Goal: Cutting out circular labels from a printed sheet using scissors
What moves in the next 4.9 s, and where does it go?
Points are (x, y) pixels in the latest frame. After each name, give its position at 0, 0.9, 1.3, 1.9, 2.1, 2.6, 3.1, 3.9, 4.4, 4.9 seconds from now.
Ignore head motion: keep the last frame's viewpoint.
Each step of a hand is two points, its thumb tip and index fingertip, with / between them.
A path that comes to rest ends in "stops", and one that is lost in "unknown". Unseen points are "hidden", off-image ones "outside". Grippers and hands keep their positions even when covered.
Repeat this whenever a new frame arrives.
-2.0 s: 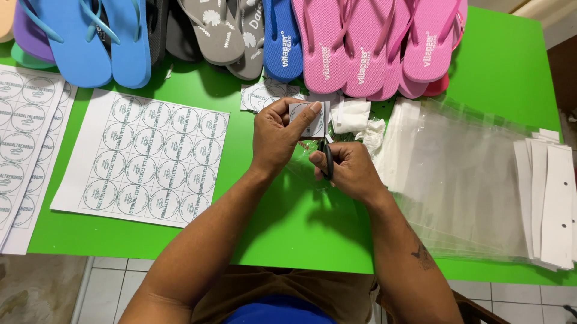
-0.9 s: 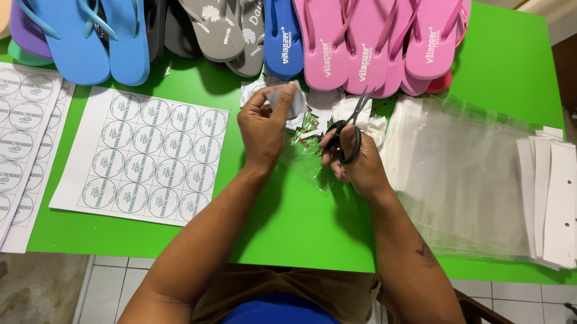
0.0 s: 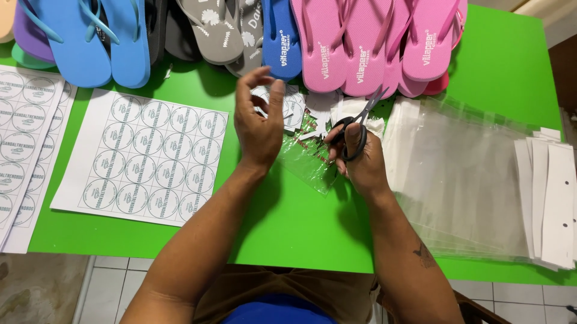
black-handled scissors: (357, 126) (339, 127) (344, 126) (342, 120) (342, 122) (338, 123) (330, 128) (336, 142) (379, 122) (394, 114)
printed sheet of sixteen circular labels: (143, 157) (143, 157) (143, 157) (143, 157) (143, 157) (143, 157) (135, 160) (202, 159) (305, 70) (316, 94)
left hand: (277, 81)/(268, 69) (352, 152)/(340, 105) (356, 153)/(340, 100) (366, 165)/(363, 135) (373, 192)/(368, 154) (240, 104)/(221, 102) (241, 102)/(214, 108) (315, 72)/(286, 88) (372, 186)/(331, 189) (324, 129)/(317, 142)
right hand: (354, 120)/(327, 140) (333, 134)/(329, 141) (327, 129)/(330, 129) (328, 131)/(329, 132) (324, 131)/(329, 132) (322, 129)/(328, 135) (312, 138)/(320, 133) (306, 166)/(316, 135) (346, 114)/(376, 106) (360, 112)/(384, 105)

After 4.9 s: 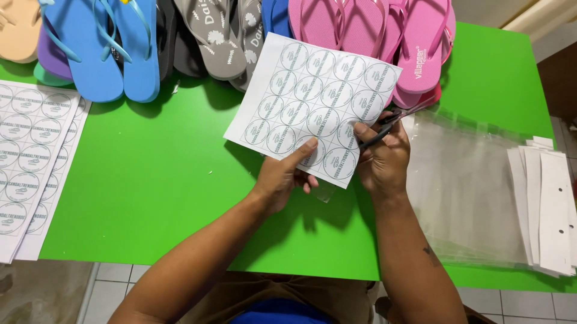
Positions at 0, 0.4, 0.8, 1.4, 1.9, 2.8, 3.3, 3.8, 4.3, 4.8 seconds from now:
black-handled scissors: (388, 124) (395, 124) (372, 130) (372, 125) (370, 127) (316, 163) (313, 168) (315, 164) stops
printed sheet of sixteen circular labels: (313, 106) (280, 106) (281, 92) (278, 91) (278, 91) (239, 62) (240, 70) (254, 72) stops
left hand: (321, 139)/(315, 151) (314, 127)/(328, 128) (308, 132)/(310, 152) (301, 131)/(306, 150) (302, 129)/(305, 147) (287, 116)/(292, 129) (294, 119)/(287, 119) (301, 134)/(293, 130) (304, 133)/(296, 133) (306, 136)/(297, 128)
right hand: (355, 123)/(378, 116) (362, 124)/(383, 114) (342, 129)/(371, 120) (345, 125)/(375, 119) (342, 129)/(374, 120) (310, 165)/(309, 187) (306, 169)/(306, 193) (304, 164)/(310, 188) stops

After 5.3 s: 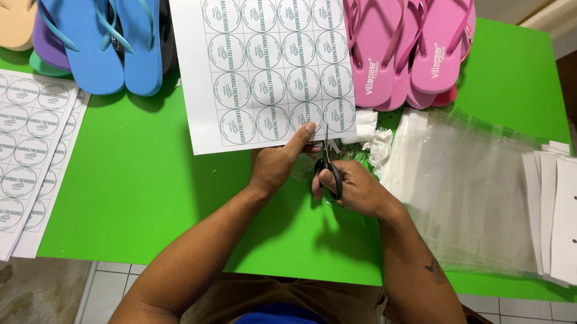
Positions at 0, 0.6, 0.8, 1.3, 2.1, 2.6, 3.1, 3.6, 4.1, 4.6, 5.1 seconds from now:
left hand: (322, 140)/(310, 127) (317, 134)/(310, 132) (314, 127)/(314, 129) (312, 125)/(310, 127) (307, 123)/(307, 123) (309, 123)/(306, 118) (319, 129)/(310, 121) (320, 138)/(306, 123) (316, 128)/(303, 114) (318, 128)/(306, 112) (318, 134)/(304, 114)

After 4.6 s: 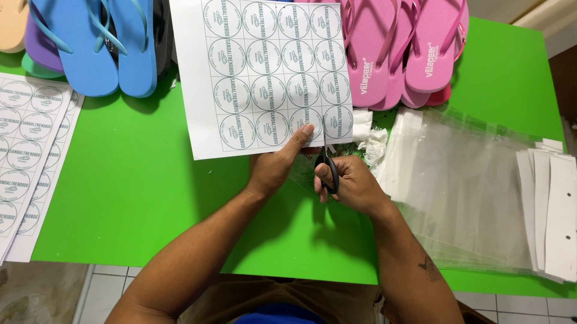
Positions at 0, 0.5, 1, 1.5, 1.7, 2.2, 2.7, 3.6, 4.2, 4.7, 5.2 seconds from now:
black-handled scissors: (325, 157) (325, 157) (325, 157) (329, 156) (329, 156) (327, 156) (331, 156) (332, 155) (332, 155) (337, 153) (337, 153)
printed sheet of sixteen circular labels: (263, 75) (262, 74) (263, 75) (270, 77) (269, 78) (267, 77) (272, 77) (274, 79) (274, 79) (281, 81) (281, 81)
left hand: (314, 128)/(302, 112) (315, 134)/(300, 115) (314, 129)/(299, 111) (318, 142)/(306, 126) (317, 131)/(306, 117) (317, 133)/(303, 116) (319, 134)/(302, 112) (320, 135)/(302, 113) (319, 136)/(304, 114) (323, 140)/(310, 118) (323, 141)/(309, 118)
right hand: (314, 163)/(317, 190) (312, 162)/(316, 189) (313, 162)/(316, 190) (319, 159)/(317, 189) (318, 160)/(317, 189) (316, 160)/(317, 189) (318, 158)/(318, 187) (319, 159)/(320, 186) (319, 157)/(318, 185) (326, 155)/(323, 183) (326, 155)/(323, 183)

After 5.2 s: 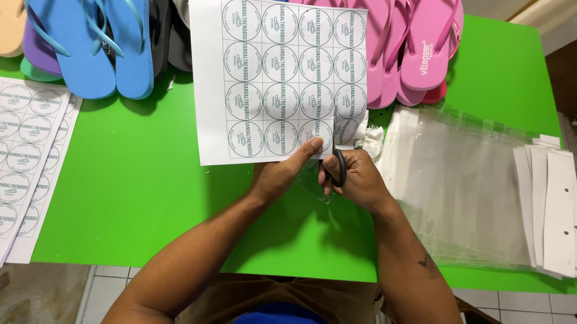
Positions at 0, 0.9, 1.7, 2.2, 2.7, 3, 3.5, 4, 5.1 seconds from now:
black-handled scissors: (335, 152) (336, 151) (339, 149) (336, 148) (337, 147) (343, 146) (344, 146) (343, 145) (349, 141)
printed sheet of sixteen circular labels: (279, 81) (281, 79) (284, 83) (283, 83) (283, 82) (288, 86) (291, 85) (289, 85) (297, 89)
left hand: (321, 141)/(308, 118) (305, 137)/(297, 119) (320, 143)/(305, 121) (320, 142)/(306, 122) (317, 144)/(304, 124) (323, 144)/(307, 119) (325, 143)/(307, 119) (323, 143)/(306, 120) (328, 141)/(313, 122)
right hand: (325, 154)/(322, 182) (322, 155)/(323, 181) (326, 151)/(325, 179) (324, 151)/(323, 179) (325, 151)/(324, 180) (330, 148)/(333, 178) (332, 149)/(337, 179) (331, 149)/(334, 178) (335, 143)/(346, 176)

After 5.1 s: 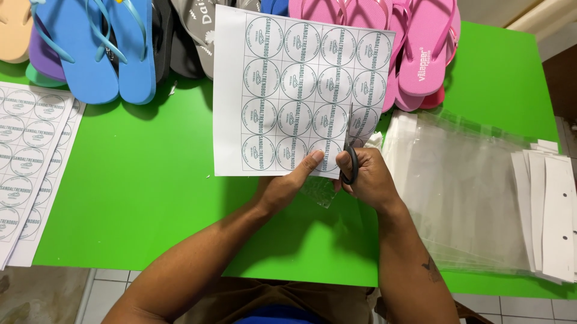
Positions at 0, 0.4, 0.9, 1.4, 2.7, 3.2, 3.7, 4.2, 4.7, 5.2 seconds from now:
black-handled scissors: (349, 148) (347, 148) (346, 148) (354, 148) (354, 149) (358, 136) (357, 133) (355, 132) (355, 132) (366, 133)
printed sheet of sixteen circular labels: (298, 96) (298, 98) (296, 97) (304, 101) (304, 101) (304, 95) (304, 94) (302, 94) (303, 93) (314, 99)
right hand: (336, 150)/(346, 182) (336, 151)/(345, 184) (334, 151)/(341, 182) (342, 150)/(345, 179) (341, 150)/(343, 181) (345, 137)/(350, 169) (344, 133)/(348, 167) (343, 132)/(344, 167) (342, 133)/(344, 168) (353, 134)/(355, 167)

